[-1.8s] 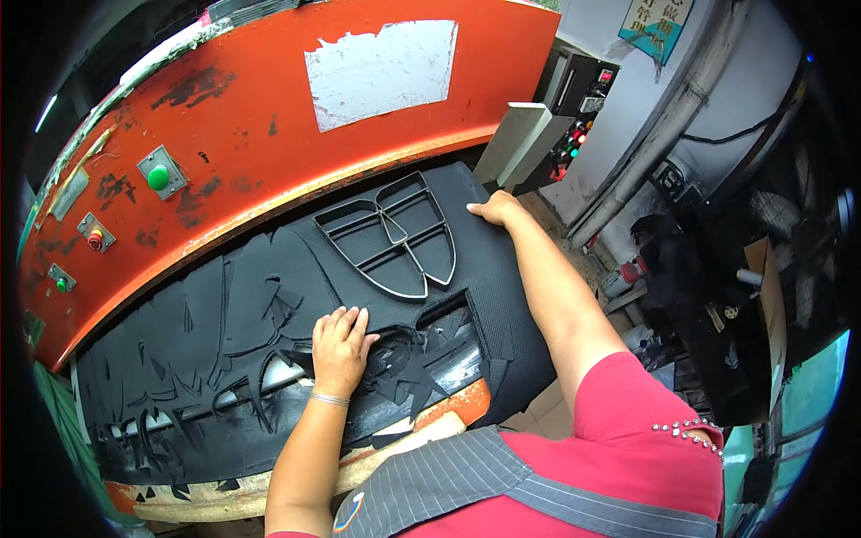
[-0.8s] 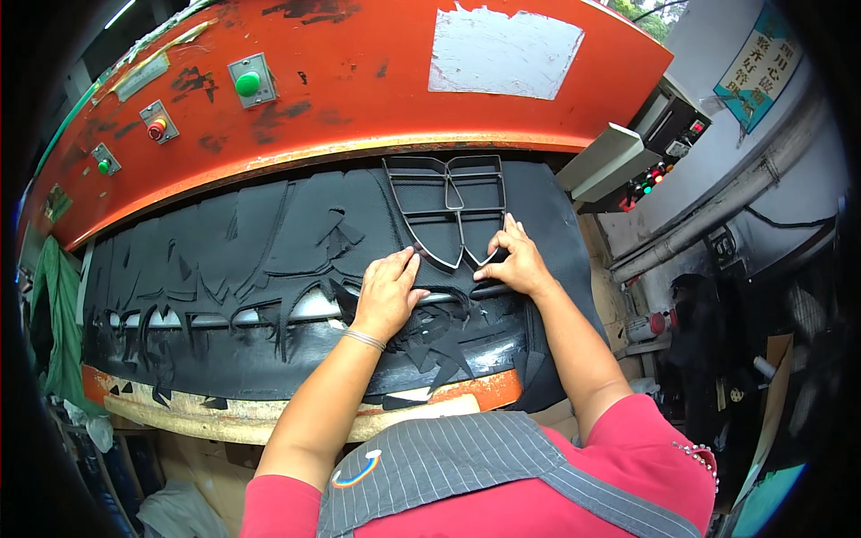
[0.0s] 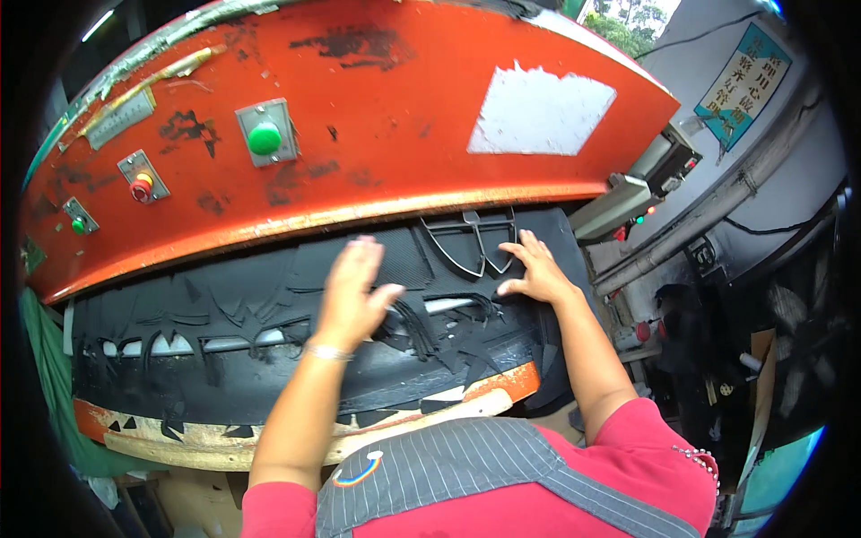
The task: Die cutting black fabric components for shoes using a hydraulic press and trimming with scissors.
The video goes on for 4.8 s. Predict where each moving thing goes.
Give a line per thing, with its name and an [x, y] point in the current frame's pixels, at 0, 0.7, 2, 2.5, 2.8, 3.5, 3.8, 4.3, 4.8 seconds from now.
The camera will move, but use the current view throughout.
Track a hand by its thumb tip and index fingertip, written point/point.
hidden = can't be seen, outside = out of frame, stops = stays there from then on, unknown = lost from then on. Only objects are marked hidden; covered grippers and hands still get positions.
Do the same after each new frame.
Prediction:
metal cutting die: [471, 239] hidden [491, 227] [487, 214] [518, 198] [591, 256] [581, 259] [562, 272] [359, 354]
stack of black fabric shoe pieces: hidden hidden hidden hidden [487, 211] [518, 213] [520, 208] [347, 332] [131, 372]
left hand: [388, 287]/[372, 245] [81, 238]/[67, 223] [468, 291]/[467, 279] [492, 258]/[477, 244] [487, 268]/[472, 267] [501, 242]/[511, 246] [488, 237]/[502, 232] [276, 362]/[281, 362] [106, 389]/[86, 376]
right hand: [503, 292]/[509, 245] [260, 159]/[280, 138] [477, 264]/[480, 246] [438, 206]/[464, 235] [502, 196]/[512, 213] [564, 289]/[577, 292] [542, 292]/[550, 293] [524, 301]/[538, 301] [383, 427]/[388, 404]

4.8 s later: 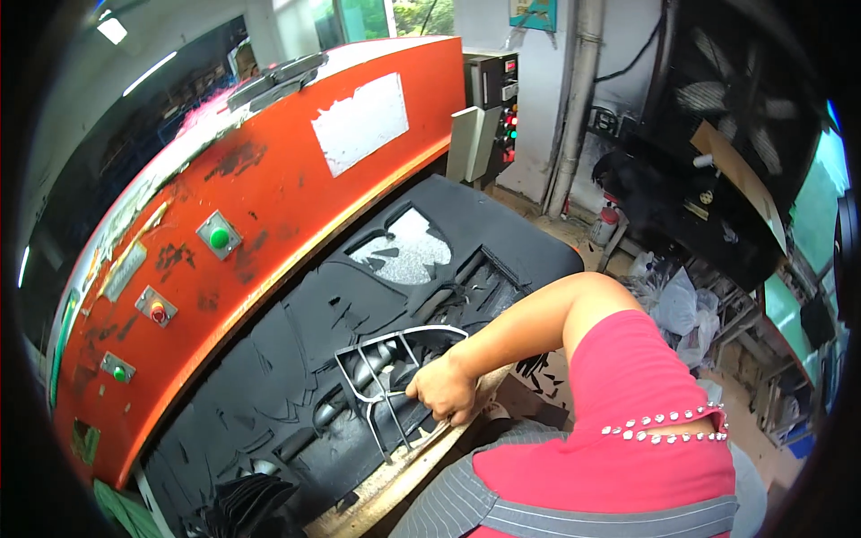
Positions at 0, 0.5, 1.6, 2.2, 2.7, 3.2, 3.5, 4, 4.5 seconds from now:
metal cutting die: [397, 383] [415, 404] stops
stack of black fabric shoe pieces: [249, 504] hidden [341, 314] [359, 328] [270, 506] hidden hidden outside outside
left hand: [238, 534]/[216, 534] [221, 533]/[199, 527] [322, 306]/[309, 294] [348, 319]/[327, 289] [284, 497]/[264, 471] outside outside outside outside
right hand: [454, 425]/[447, 408] [340, 266]/[358, 258] [356, 280]/[344, 256] [392, 303]/[376, 291] [404, 330]/[411, 317] [290, 361]/[324, 347] [292, 367]/[321, 352] [295, 366]/[313, 346] [292, 360]/[308, 346]

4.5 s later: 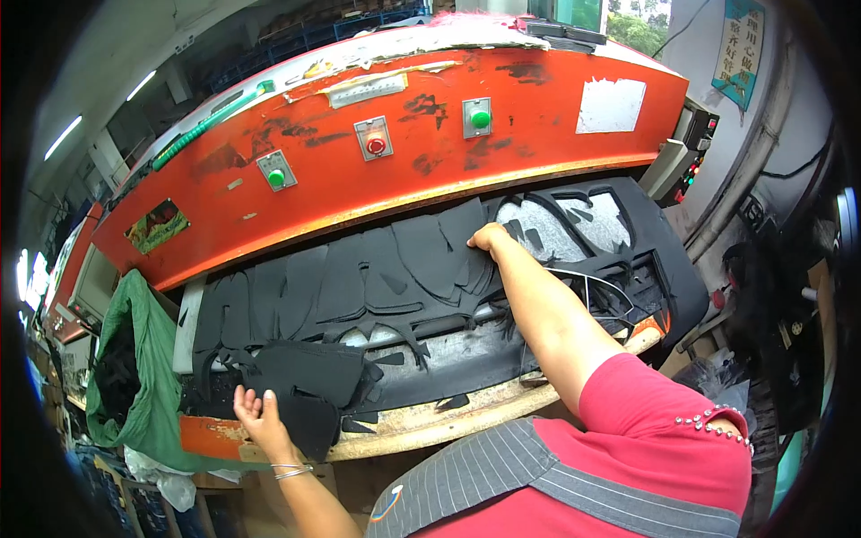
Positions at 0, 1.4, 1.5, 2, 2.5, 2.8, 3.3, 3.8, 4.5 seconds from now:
stack of black fabric shoe pieces: [441, 250] [458, 252] [460, 253] [461, 255] [439, 240] [349, 251] [399, 364] [363, 345] [350, 361]
left hand: [267, 393]/[241, 385] [456, 278]/[447, 284] [461, 280]/[447, 284] [452, 278]/[439, 278] [448, 264]/[425, 251] [346, 297]/[330, 256] [350, 392]/[366, 321] [262, 381]/[292, 334] [301, 393]/[288, 355]
right hand: [462, 241]/[478, 239] [483, 261]/[505, 240] [483, 261]/[505, 240] [484, 264]/[506, 244] [478, 255]/[500, 243] [488, 269]/[507, 244] [409, 372]/[359, 307] [403, 354]/[391, 308] [424, 382]/[399, 327]

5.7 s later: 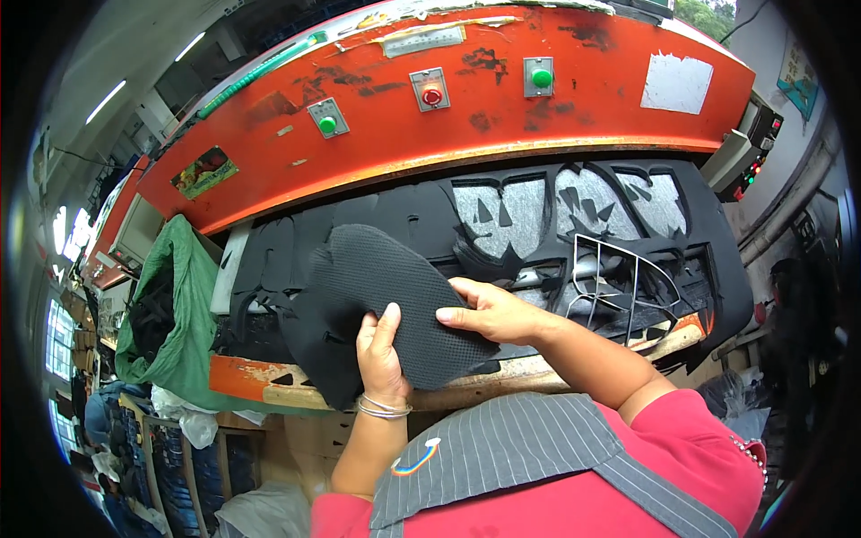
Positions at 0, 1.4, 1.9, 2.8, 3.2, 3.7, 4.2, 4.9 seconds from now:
stack of black fabric shoe pieces: [397, 307] [306, 371] [296, 456] [298, 370] [349, 338] [377, 336] [393, 333] [409, 333]
metal scissors: hidden hidden hidden [445, 300] [489, 345] [505, 346] [521, 346] [525, 346]
left hand: [380, 309]/[401, 295] [311, 384]/[310, 369] [302, 460]/[292, 443] [327, 360]/[331, 358] [379, 336]/[387, 346] [409, 335]/[413, 336] [417, 340]/[427, 345] [437, 344]/[444, 364]
right hand: [440, 317]/[424, 300] [342, 56]/[357, 28] [376, 21]/[387, 12] [473, 338]/[461, 322] [500, 377]/[492, 361] [513, 374]/[518, 359] [528, 369]/[528, 356] [535, 372]/[540, 356]

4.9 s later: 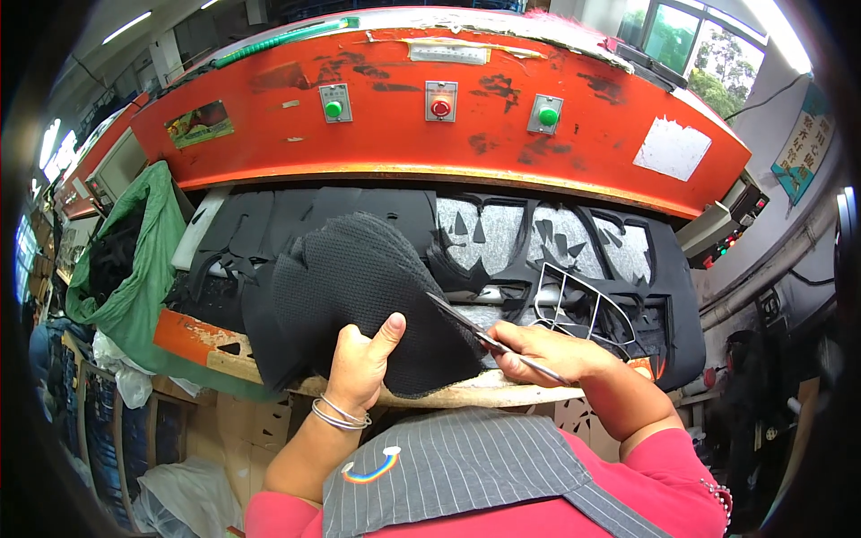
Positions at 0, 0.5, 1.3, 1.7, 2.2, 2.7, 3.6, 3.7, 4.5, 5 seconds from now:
stack of black fabric shoe pieces: [370, 303] [369, 312] [368, 315] [373, 312] [385, 307] [386, 304] [399, 317] [397, 315] [404, 316] [394, 314]
metal scissors: [484, 338] [475, 339] [468, 336] [471, 334] [484, 305] [495, 341] [488, 337] [487, 337] [479, 316] [482, 343]
left hand: [396, 320]/[398, 343] [403, 306]/[408, 349] [412, 323]/[422, 343] [421, 327]/[415, 359] [421, 325]/[420, 349] [395, 321]/[389, 331] [406, 329]/[406, 323] [405, 329]/[406, 324] [420, 330]/[423, 327] [403, 327]/[404, 327]
right hand: [493, 362]/[496, 354] [471, 361]/[476, 350] [467, 369]/[478, 357] [467, 366]/[482, 355] [487, 333]/[481, 344] [512, 372]/[498, 364] [495, 363]/[489, 353] [493, 360]/[486, 351] [484, 344]/[487, 347] [498, 370]/[487, 362]

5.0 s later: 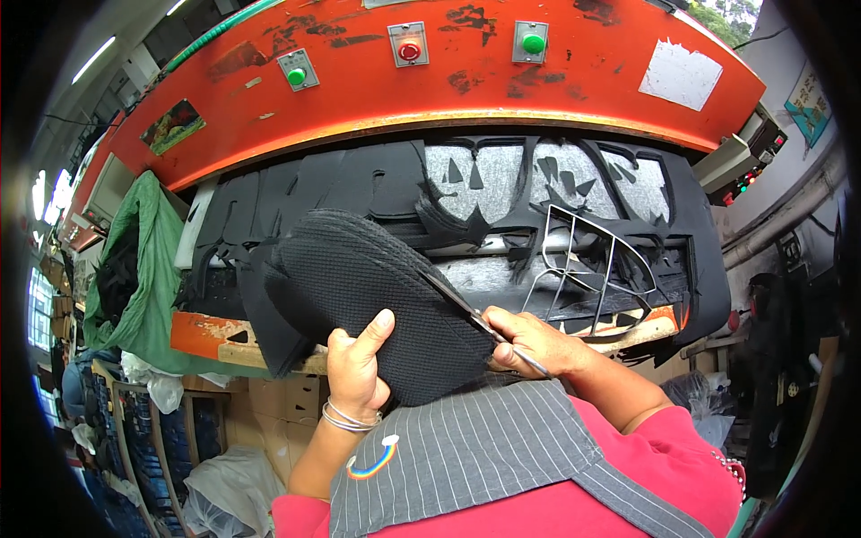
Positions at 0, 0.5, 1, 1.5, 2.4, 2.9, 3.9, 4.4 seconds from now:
stack of black fabric shoe pieces: [377, 303] [376, 305] [373, 303] [374, 312] [191, 434] [217, 361] [257, 294] [267, 298]
metal scissors: [479, 320] [471, 319] [461, 316] [471, 295] hidden hidden hidden hidden
left hand: [388, 316]/[389, 315] [399, 317]/[406, 315] [396, 316]/[401, 320] [373, 325]/[377, 299] [203, 426]/[203, 417] [227, 356]/[231, 359] [257, 296]/[258, 295] [268, 297]/[268, 302]
right hand: [494, 354]/[489, 336] [468, 339]/[471, 327] [457, 343]/[471, 333] [486, 324]/[471, 321] unknown

